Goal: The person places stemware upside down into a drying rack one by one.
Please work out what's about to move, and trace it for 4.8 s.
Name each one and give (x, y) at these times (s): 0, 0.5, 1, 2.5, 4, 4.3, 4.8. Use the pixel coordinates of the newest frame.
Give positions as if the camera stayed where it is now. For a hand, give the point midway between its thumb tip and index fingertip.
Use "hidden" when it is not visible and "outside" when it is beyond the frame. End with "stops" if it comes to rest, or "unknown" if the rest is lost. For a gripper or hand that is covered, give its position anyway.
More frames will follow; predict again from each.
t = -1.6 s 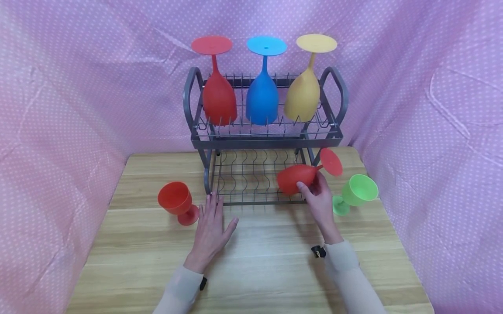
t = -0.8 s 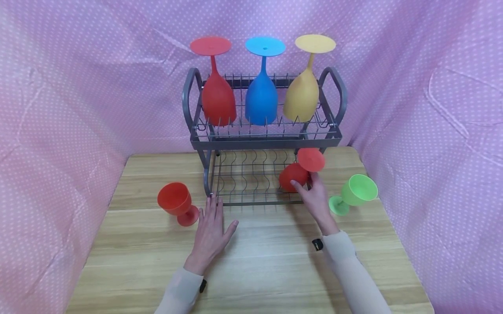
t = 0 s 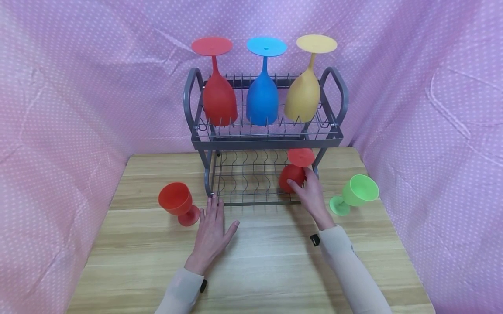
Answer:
right hand: (292, 173) (293, 172) (299, 175) (356, 185) (364, 194) stops

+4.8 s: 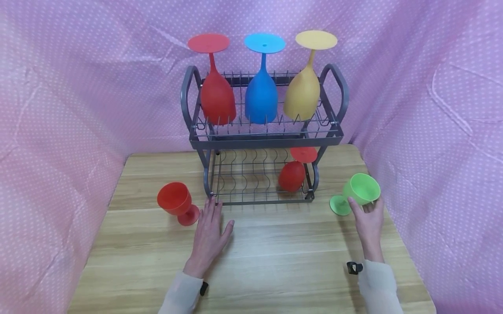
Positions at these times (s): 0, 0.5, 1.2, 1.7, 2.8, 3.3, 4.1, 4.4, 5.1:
green plastic wine glass: (358, 193) (359, 193) (340, 197) (326, 197) (293, 202) (279, 205) (273, 209) (271, 210) (269, 207)
left hand: (224, 214) (224, 210) (230, 202) (232, 200) (233, 197) (236, 198) (248, 206) stops
right hand: (363, 194) (363, 195) (344, 200) (329, 201) (293, 205) (274, 210) (261, 214) stops

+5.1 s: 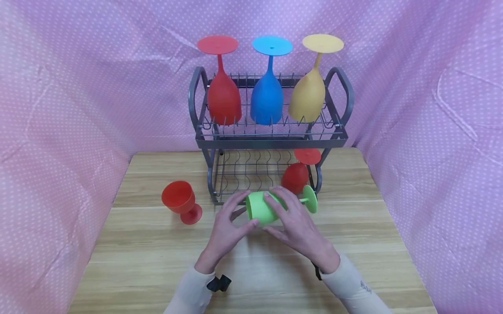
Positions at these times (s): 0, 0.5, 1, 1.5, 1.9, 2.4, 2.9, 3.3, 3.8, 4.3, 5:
green plastic wine glass: (272, 207) (267, 198) (265, 196) (265, 195) (267, 197) (267, 194) (273, 184) (272, 181) (272, 177) stops
left hand: (252, 207) (243, 202) (237, 200) (237, 200) (241, 201) (238, 199) (236, 202) (237, 206) (239, 209) (240, 214) unknown
right hand: (262, 215) (276, 213) (276, 212) (277, 200) (274, 196) (271, 192) (275, 181) (273, 180) (271, 177) stops

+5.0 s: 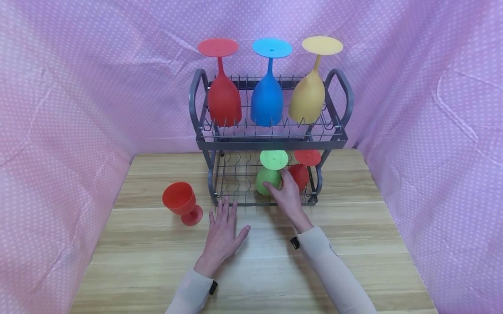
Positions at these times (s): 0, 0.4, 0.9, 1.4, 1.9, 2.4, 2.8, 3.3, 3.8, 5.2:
red plastic wine glass: (182, 202) (182, 202) (182, 202) (182, 202) (182, 202) (182, 202) (182, 202) (182, 202) (182, 202) (191, 208)
right hand: (268, 176) (266, 176) (265, 176) (268, 175) (273, 184) (274, 193) (273, 199) (275, 202) (274, 204) (272, 205)

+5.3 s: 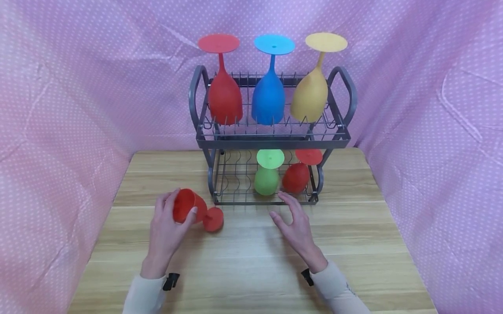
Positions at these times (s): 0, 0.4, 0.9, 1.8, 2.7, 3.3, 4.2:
red plastic wine glass: (194, 208) (202, 211) (217, 212) (240, 207) (251, 201) stops
left hand: (183, 201) (187, 203) (196, 202) (213, 198) (222, 194) (227, 194) (222, 195)

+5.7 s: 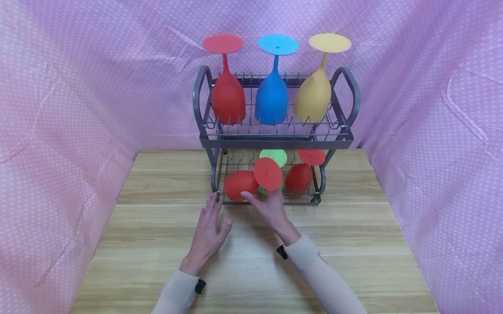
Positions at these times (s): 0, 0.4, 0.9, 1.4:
red plastic wine glass: (248, 182) (244, 181) (240, 180) (237, 178)
right hand: (246, 182) (241, 181) (236, 179) (233, 177)

